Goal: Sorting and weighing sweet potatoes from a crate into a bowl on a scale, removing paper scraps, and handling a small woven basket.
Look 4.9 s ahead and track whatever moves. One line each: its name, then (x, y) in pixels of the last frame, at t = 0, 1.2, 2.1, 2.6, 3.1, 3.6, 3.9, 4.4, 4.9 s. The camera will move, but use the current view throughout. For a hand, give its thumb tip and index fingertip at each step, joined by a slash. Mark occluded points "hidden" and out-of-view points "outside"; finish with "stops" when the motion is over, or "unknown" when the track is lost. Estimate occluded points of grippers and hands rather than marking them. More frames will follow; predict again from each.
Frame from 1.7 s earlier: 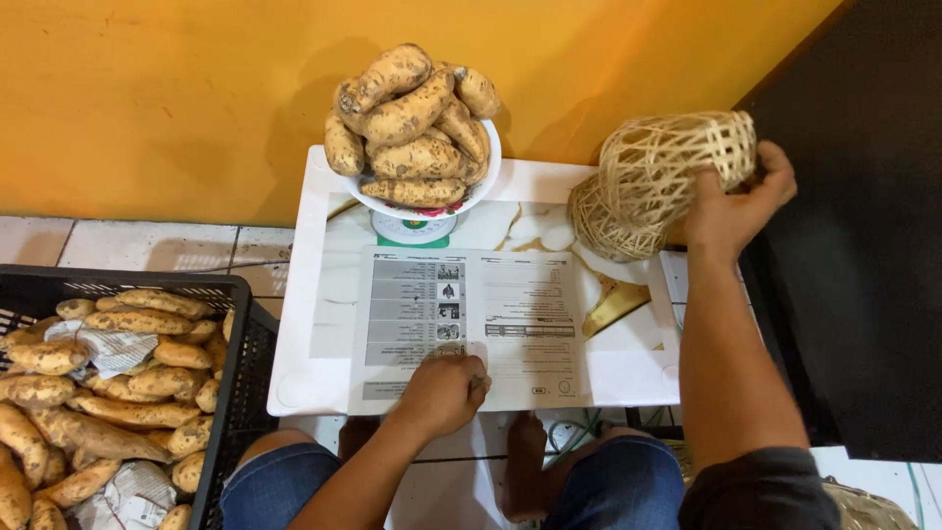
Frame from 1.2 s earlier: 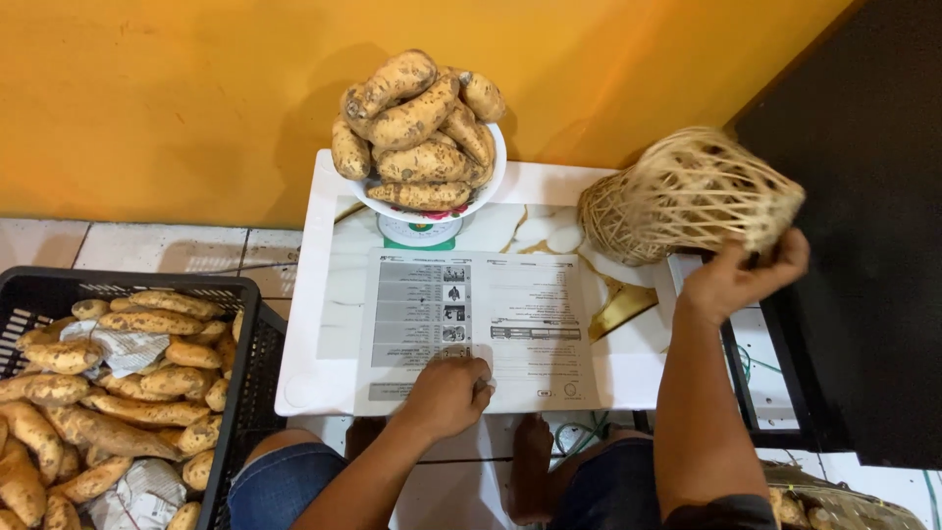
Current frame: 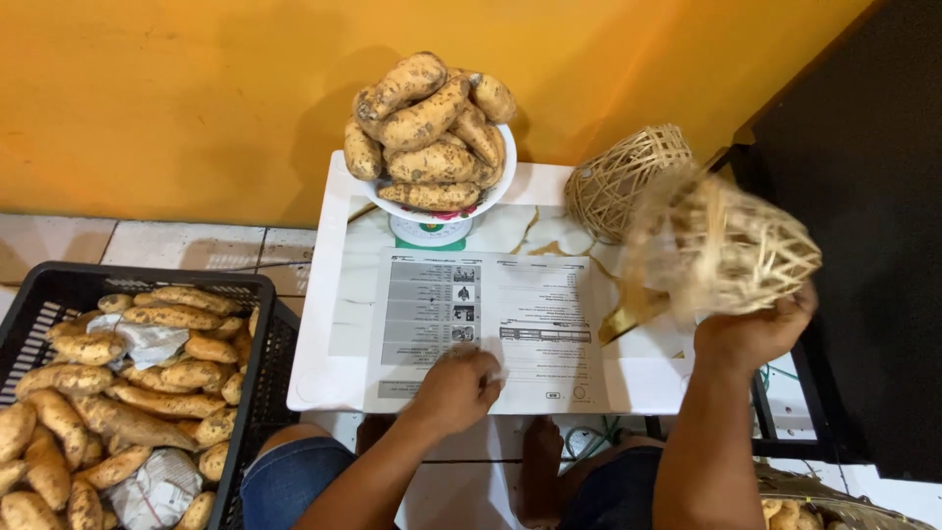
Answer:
small woven bamboo basket: (721, 247) (369, 336) (339, 338) (357, 333) (360, 331) (339, 333) (342, 333) (352, 335) (357, 333)
left hand: (497, 383)/(497, 378) (341, 369)/(334, 348) (305, 373)/(310, 350) (316, 374)/(319, 357) (322, 371)/(324, 353) (308, 366)/(310, 346) (309, 366)/(311, 345) (318, 367)/(321, 346) (323, 368)/(327, 351)
right hand: (793, 283)/(788, 262) (473, 409)/(466, 400) (471, 419)/(470, 418) (472, 421)/(467, 413) (473, 413)/(464, 410) (473, 407)/(462, 400) (471, 408)/(467, 396) (466, 416)/(457, 403) (465, 418)/(458, 404)

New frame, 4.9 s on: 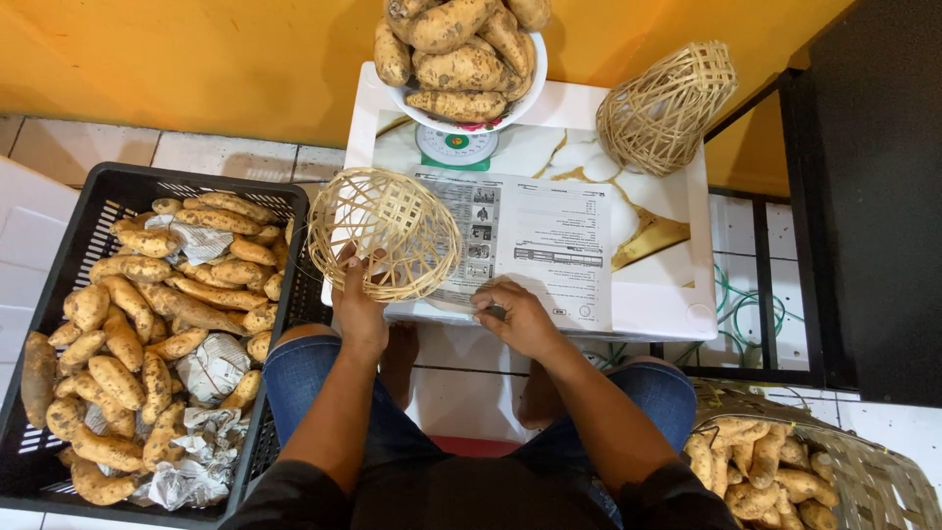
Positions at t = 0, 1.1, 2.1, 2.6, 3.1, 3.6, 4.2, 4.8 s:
small woven bamboo basket: (383, 234) (384, 232) (374, 232) (470, 249) hidden hidden (487, 235) (487, 235)
printed paper sheet: (502, 247) (503, 247) (704, 229) (699, 305) (561, 324) (519, 321) (526, 334) (538, 300)
left hand: (352, 262)/(355, 249) (350, 261)/(352, 250) (340, 259)/(344, 249) (422, 250)/(418, 241) (440, 244)/(440, 233) (376, 256)/(367, 234) (516, 304)/(521, 274) (509, 307)/(512, 263)
right hand: (477, 316)/(471, 302) (478, 312)/(471, 300) (841, 297)/(821, 265) (860, 307)/(860, 309) (687, 265)/(677, 256) (617, 250)/(612, 250) (587, 292)/(609, 240) (625, 283)/(635, 247)

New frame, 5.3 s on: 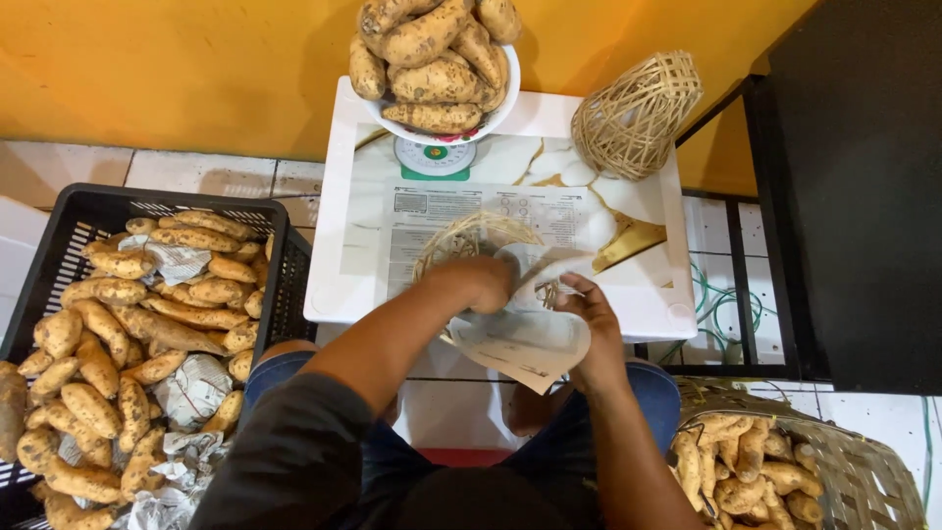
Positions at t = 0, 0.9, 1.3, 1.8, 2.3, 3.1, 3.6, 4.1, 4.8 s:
small woven bamboo basket: (478, 250) (474, 265) (479, 292) (452, 333) (344, 328) (358, 323) stops
printed paper sheet: (523, 309) (524, 305) (522, 330) (494, 338) (377, 312) (394, 307) stops
left hand: (494, 302)/(494, 279) (508, 318)/(499, 319) (511, 343)/(487, 346) (406, 320)/(392, 290) (284, 329)/(286, 307) (301, 322)/(297, 300) (299, 322)/(294, 299) (298, 319)/(292, 297) (302, 319)/(300, 297)
right hand: (558, 298)/(562, 281) (554, 280)/(558, 276) (555, 285)/(554, 278) (533, 298)/(527, 298) (466, 333)/(454, 311) (473, 312)/(463, 308) (464, 320)/(458, 312) (463, 332)/(455, 312) (464, 332)/(456, 313)

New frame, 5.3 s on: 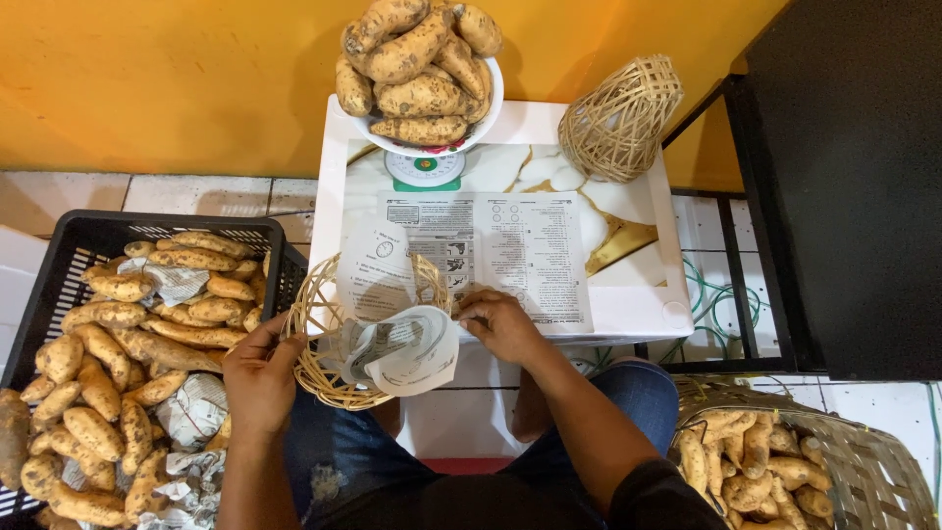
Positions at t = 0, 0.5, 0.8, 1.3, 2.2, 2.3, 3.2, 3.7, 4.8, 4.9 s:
small woven bamboo basket: (358, 331) (319, 319) (297, 292) (354, 304) (504, 280) (501, 279) (506, 280) (528, 285) hidden hidden
printed paper sheet: (389, 315) (322, 281) (288, 258) (380, 271) (551, 267) (547, 266) (552, 239) (554, 231) (471, 200) (471, 200)
printed paper sheet: (483, 256) (478, 255) (478, 251) (625, 225) (731, 361) (727, 371) (642, 397) (654, 374) (489, 329) (496, 327)
left hand: (298, 333)/(294, 311) (267, 332)/(258, 311) (248, 337)/(238, 324) (313, 332)/(279, 299) (485, 324)/(486, 311) (483, 325)/(485, 313) (525, 284)/(529, 257) (515, 242)/(511, 230) (464, 292)/(460, 262) (465, 294)/(461, 264)
right hand: (462, 321)/(453, 316) (471, 305)/(464, 295) (468, 307)/(461, 296) (683, 229)/(697, 242) (849, 365)/(858, 351) (858, 379)/(866, 359) (729, 375)/(722, 348) (758, 382)/(762, 332) (578, 245)/(593, 252) (568, 243)/(595, 239)

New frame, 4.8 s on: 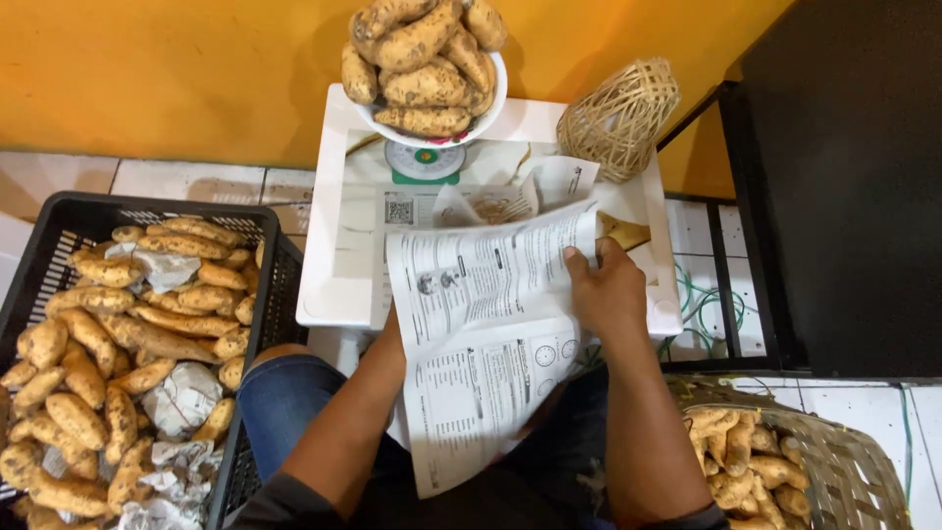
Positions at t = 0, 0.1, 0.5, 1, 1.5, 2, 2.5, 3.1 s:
printed paper sheet: (490, 327) (498, 326) (488, 338) (496, 290) (492, 301) (484, 308) (491, 343) (497, 343)
left hand: (460, 294)/(456, 264) (460, 296)/(456, 266) (463, 298)/(455, 266) (467, 321)/(459, 255) (466, 324)/(449, 257) (454, 335)/(427, 309) (488, 362)/(499, 357) (439, 354)/(451, 344)
right hand: (572, 251)/(586, 258) (563, 248)/(588, 246) (516, 268)/(526, 266) (471, 304)/(484, 263) (490, 289)/(482, 285) (459, 300)/(474, 310) (445, 305)/(475, 309) (472, 316)/(490, 310)

